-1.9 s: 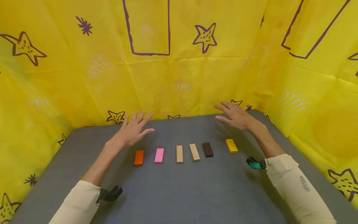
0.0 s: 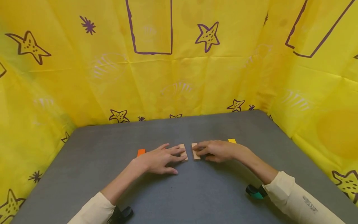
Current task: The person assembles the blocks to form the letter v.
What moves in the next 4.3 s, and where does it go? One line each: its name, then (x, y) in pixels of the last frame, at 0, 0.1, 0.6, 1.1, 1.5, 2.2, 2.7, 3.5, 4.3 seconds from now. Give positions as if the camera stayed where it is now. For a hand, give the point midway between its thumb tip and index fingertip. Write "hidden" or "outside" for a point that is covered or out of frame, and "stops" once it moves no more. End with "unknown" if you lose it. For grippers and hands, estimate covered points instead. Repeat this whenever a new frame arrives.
right hand: (198, 159) (197, 159) (197, 161) (197, 163) (198, 162) (197, 162) (197, 163) (198, 161) (198, 139)

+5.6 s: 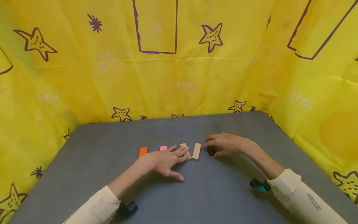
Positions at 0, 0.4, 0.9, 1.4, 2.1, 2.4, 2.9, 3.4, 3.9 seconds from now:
dark brown block: (211, 149) (211, 149) (212, 144) (205, 136) (200, 137) stops
right hand: (207, 153) (207, 153) (208, 147) (202, 139) (197, 138) (199, 138) (197, 140) stops

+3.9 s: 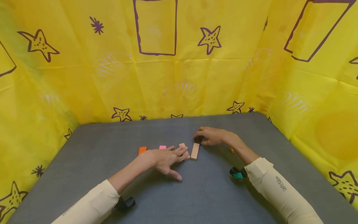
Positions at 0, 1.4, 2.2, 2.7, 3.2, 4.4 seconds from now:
right hand: (196, 142) (196, 142) (195, 143) (195, 143) (201, 140) (227, 150)

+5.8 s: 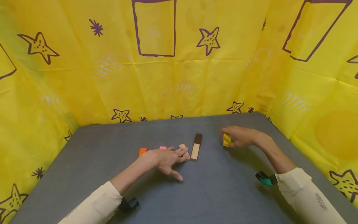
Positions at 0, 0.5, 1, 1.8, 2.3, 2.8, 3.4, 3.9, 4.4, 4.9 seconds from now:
yellow block: (227, 140) (210, 131) (202, 127) (200, 129) stops
right hand: (225, 143) (208, 135) (199, 130) (199, 131) (198, 133) (198, 133) (198, 134) (197, 132) (202, 140) (202, 141)

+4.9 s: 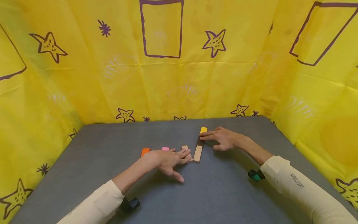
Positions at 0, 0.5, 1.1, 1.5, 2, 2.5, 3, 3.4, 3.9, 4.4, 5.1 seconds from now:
pink block: (166, 149) (166, 149) (166, 149) (166, 149) (164, 156) (165, 155) (170, 148) (178, 141) (182, 140) stops

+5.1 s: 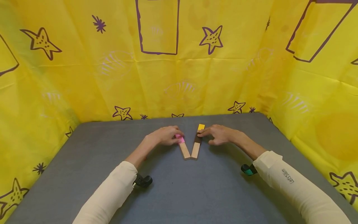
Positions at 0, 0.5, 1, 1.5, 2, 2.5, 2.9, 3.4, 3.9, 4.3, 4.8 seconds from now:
orange block: (142, 157) (142, 157) (142, 157) (142, 157) (142, 157) (142, 153) (142, 153) (141, 150) (149, 141) (161, 132) (173, 126)
left hand: (180, 140) (180, 140) (178, 138) (166, 144) (151, 153) (145, 156) (144, 158) (142, 154) (150, 144) (162, 135) (173, 129)

